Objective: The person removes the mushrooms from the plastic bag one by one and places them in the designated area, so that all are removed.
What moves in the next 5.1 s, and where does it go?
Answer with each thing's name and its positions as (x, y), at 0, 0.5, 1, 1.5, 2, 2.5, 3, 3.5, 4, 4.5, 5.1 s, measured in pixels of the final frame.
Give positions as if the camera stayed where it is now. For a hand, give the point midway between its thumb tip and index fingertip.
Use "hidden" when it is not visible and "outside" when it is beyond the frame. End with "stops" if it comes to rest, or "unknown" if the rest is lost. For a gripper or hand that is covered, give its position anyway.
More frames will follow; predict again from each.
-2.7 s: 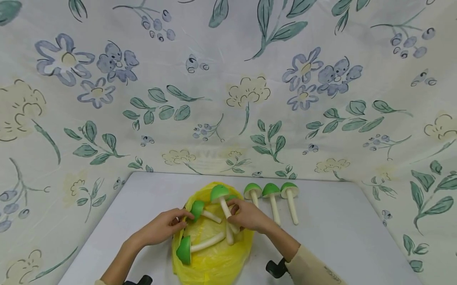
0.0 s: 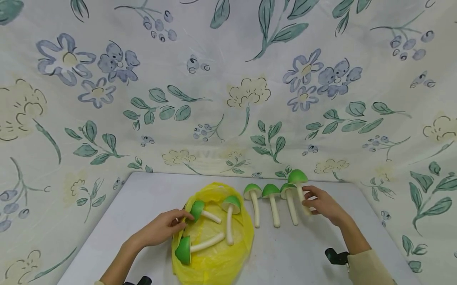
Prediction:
green-capped toy mushroom: (301, 191) (309, 192) (311, 197) (309, 199) stops
right hand: (288, 195) (299, 196) (300, 201) (300, 203) (300, 204) (301, 206) (301, 206) (298, 197) (288, 193) (272, 191) (245, 200)

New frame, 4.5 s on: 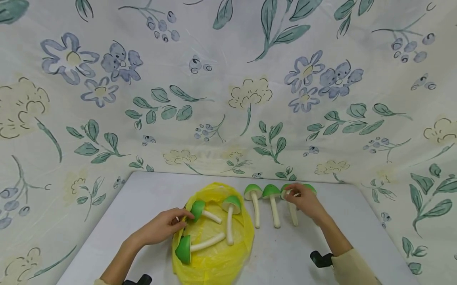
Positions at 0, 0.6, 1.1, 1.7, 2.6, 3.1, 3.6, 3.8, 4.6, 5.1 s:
right hand: (272, 192) (246, 200) (230, 211) (222, 217) (218, 222) (218, 220) (217, 222) (217, 222) (218, 220) (223, 215)

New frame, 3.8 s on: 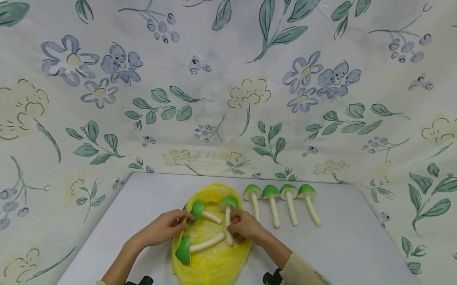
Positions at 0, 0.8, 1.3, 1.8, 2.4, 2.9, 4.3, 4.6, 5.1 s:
green-capped toy mushroom: (228, 217) (228, 215) (232, 210) (239, 212) (256, 202) (272, 194) (309, 189) (321, 187) (331, 194)
right hand: (216, 223) (218, 220) (222, 216) (231, 217) (248, 206) (262, 198) (297, 190) (309, 190) (318, 197)

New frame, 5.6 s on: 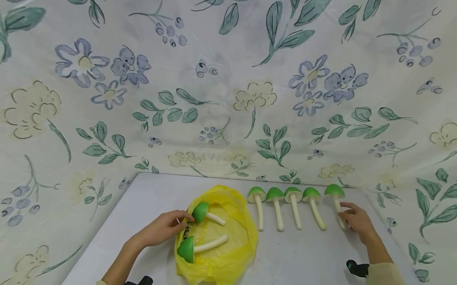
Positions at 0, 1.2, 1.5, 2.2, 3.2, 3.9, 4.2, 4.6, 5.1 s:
right hand: (326, 206) (324, 211) (324, 212) (322, 202) (250, 202) (223, 216) (217, 218) (213, 221) (210, 224)

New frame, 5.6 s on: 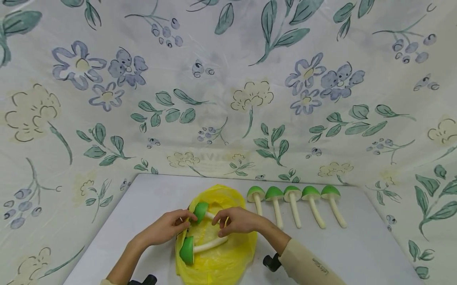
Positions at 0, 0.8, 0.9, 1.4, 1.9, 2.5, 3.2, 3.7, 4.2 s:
green-capped toy mushroom: (200, 249) (200, 249) (200, 249) (200, 248) (201, 249) (201, 247) (206, 239) (213, 237) (217, 229)
right hand: (205, 227) (199, 235) (199, 236) (202, 239) (203, 245) (204, 244) (211, 237) (216, 236) (218, 230)

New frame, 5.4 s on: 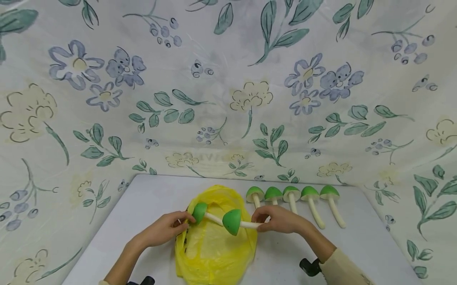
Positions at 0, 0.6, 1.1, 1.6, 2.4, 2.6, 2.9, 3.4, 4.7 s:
green-capped toy mushroom: (245, 224) (263, 222) (273, 221) (286, 217) (304, 213) (306, 211) (310, 208) (316, 208) (331, 196)
right hand: (243, 225) (259, 223) (268, 222) (281, 219) (298, 215) (300, 214) (304, 213) (309, 212) (320, 202)

